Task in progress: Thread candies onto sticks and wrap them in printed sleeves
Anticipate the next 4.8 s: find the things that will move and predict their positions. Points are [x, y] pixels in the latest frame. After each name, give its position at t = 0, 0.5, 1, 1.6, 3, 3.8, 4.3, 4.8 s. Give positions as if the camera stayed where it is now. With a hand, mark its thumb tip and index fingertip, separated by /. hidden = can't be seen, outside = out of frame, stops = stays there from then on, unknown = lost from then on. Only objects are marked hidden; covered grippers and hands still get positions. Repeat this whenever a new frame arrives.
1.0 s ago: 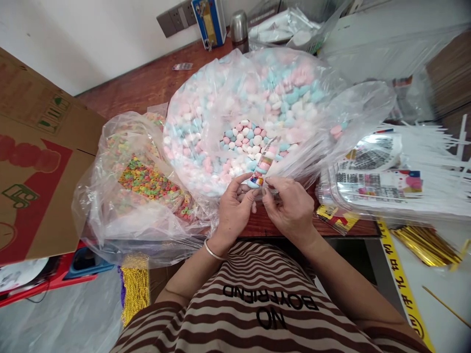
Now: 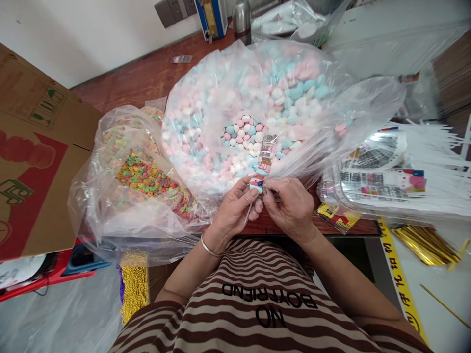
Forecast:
candy skewer in printed clear sleeve: [263, 165] [261, 165] [274, 166] [267, 167] [224, 179] [246, 166] [247, 164] [253, 165]
left hand: [261, 189]/[260, 181] [261, 185]/[252, 183] [262, 183]/[254, 180] [256, 192]/[259, 181] [218, 155]/[227, 156] [252, 182]/[244, 175] [247, 181]/[251, 179] [259, 194]/[261, 194]
right hand: [266, 189]/[262, 189] [260, 196]/[257, 197] [265, 194]/[261, 198] [264, 189]/[259, 184] [251, 206]/[246, 207] [259, 191]/[257, 205] [256, 202]/[252, 196] [265, 196]/[264, 207]

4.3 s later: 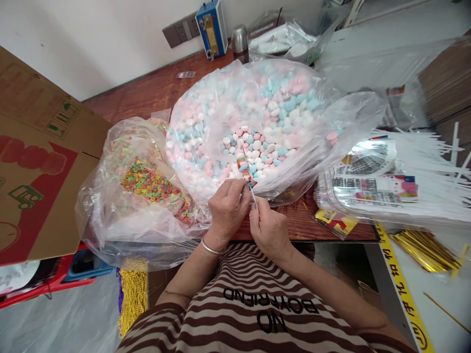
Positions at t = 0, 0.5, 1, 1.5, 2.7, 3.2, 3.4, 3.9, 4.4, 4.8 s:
candy skewer in printed clear sleeve: [245, 171] [250, 171] [245, 176] [233, 177] [236, 187] [240, 179] [239, 172] [257, 190] [245, 210] [244, 232]
left hand: [245, 186]/[248, 184] [256, 198]/[258, 198] [252, 191]/[239, 182] [239, 190]/[243, 187] [243, 173]/[241, 181] [247, 172]/[249, 174] [257, 183]/[262, 181] [259, 203]/[268, 194] [256, 227]/[260, 215] [252, 245]/[249, 244]
right hand: [254, 207]/[250, 201] [262, 201]/[261, 211] [255, 199]/[254, 204] [251, 190]/[255, 187] [256, 198]/[253, 191] [258, 196]/[256, 201] [257, 194]/[254, 197] [258, 203]/[259, 214] [259, 226]/[259, 238] [260, 236]/[262, 246]

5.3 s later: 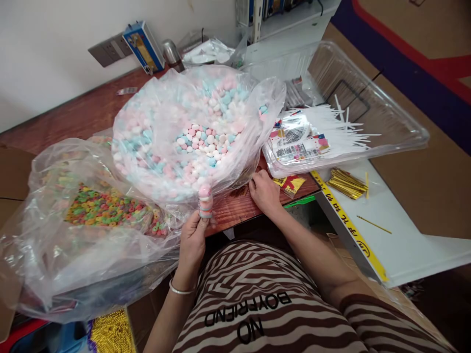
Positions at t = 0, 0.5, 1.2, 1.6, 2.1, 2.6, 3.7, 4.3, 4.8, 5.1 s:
candy skewer in printed clear sleeve: [205, 204] [224, 213] [219, 215] [229, 204] [223, 193] [227, 197] [207, 190] [224, 193] [222, 190] [213, 189]
gold twist tie: hidden hidden [250, 187] [238, 196] [220, 209] [214, 207] [212, 212] [217, 211] stops
left hand: [208, 214]/[212, 220] [209, 221]/[216, 222] [201, 226]/[211, 223] [220, 218]/[225, 202] [207, 209]/[213, 204] [214, 214]/[221, 204] [215, 209]/[212, 213] [215, 214]/[217, 204] [218, 209]/[220, 207] [215, 208]/[217, 215]
right hand: [251, 181]/[249, 181] [263, 186]/[259, 185] [253, 190]/[248, 193] [228, 207]/[229, 205] [226, 214]/[228, 218] [215, 214]/[226, 220] [213, 214]/[218, 210] [218, 209]/[220, 209] [220, 207]/[227, 212] [217, 207]/[225, 213]

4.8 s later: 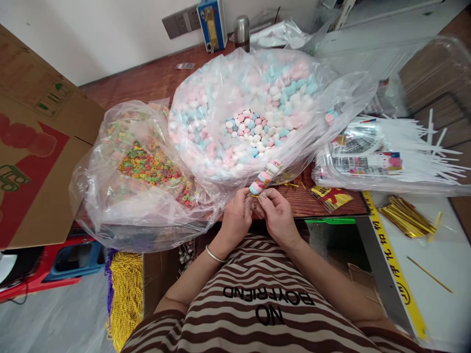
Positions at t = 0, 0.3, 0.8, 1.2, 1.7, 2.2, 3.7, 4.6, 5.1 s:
candy skewer in printed clear sleeve: [263, 179] [253, 176] [255, 175] [254, 237] [239, 226] [212, 222] hidden hidden hidden
gold twist tie: [252, 196] [250, 195] [249, 196] [249, 209] hidden hidden hidden hidden hidden
left hand: [253, 197]/[254, 196] [250, 195]/[249, 203] [248, 197]/[252, 200] [238, 194]/[243, 181] [254, 214]/[255, 175] [211, 193]/[175, 162] [252, 244]/[263, 222] [264, 226]/[268, 211] [265, 190]/[269, 185]
right hand: [258, 194]/[261, 202] [255, 194]/[258, 202] [254, 196]/[250, 200] [251, 209]/[256, 214] [249, 238]/[242, 242] [216, 229]/[225, 232] [352, 162]/[350, 159] [403, 135]/[394, 137] [363, 127]/[345, 150]

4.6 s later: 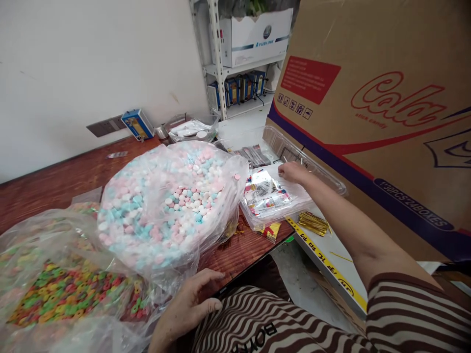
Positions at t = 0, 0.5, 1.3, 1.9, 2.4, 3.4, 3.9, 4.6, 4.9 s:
white plastic stick: hidden [255, 210] [197, 283] [195, 274] [224, 239] [214, 212] [214, 218] [213, 225] [206, 233]
white plastic stick: hidden hidden [186, 268] [193, 261] hidden hidden hidden hidden hidden
blue and white marshmallow: hidden hidden hidden hidden hidden hidden hidden [196, 214] [190, 223]
left hand: [224, 302]/[226, 279] [210, 265]/[215, 255] [186, 270]/[188, 258] [192, 270]/[195, 257] [172, 218]/[172, 208] [200, 220]/[198, 217] [203, 212]/[207, 210] [202, 217]/[199, 209] [193, 226]/[193, 218]
right hand: [281, 176]/[279, 177] [241, 204]/[244, 214] [194, 279]/[194, 288] [196, 277]/[191, 283] [215, 238]/[204, 229] [214, 218]/[209, 214] unknown

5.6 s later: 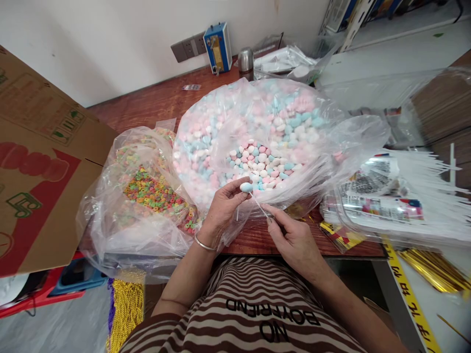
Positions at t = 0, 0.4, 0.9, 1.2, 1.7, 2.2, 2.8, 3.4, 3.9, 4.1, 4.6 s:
white plastic stick: [260, 206] [260, 205] [251, 210] [220, 214] [200, 214] [188, 219] [191, 217] [189, 219] [174, 213] stops
blue and white marshmallow: [247, 187] [250, 189] [249, 201] [214, 209] [199, 214] [187, 218] [190, 217] [189, 219] [173, 212] stops
left hand: [252, 193]/[248, 180] [256, 192]/[255, 183] [244, 207]/[254, 195] [197, 217]/[197, 199] [166, 203]/[171, 200] [173, 209]/[175, 208] [167, 204]/[171, 205] [162, 206]/[166, 206] [163, 204]/[162, 204] stops
right hand: [270, 220]/[258, 205] [266, 218]/[256, 203] [250, 212]/[249, 207] [217, 215]/[224, 217] [202, 220]/[208, 224] [188, 223]/[197, 229] [191, 221]/[198, 228] [191, 223]/[197, 230] [177, 218]/[182, 223] stops

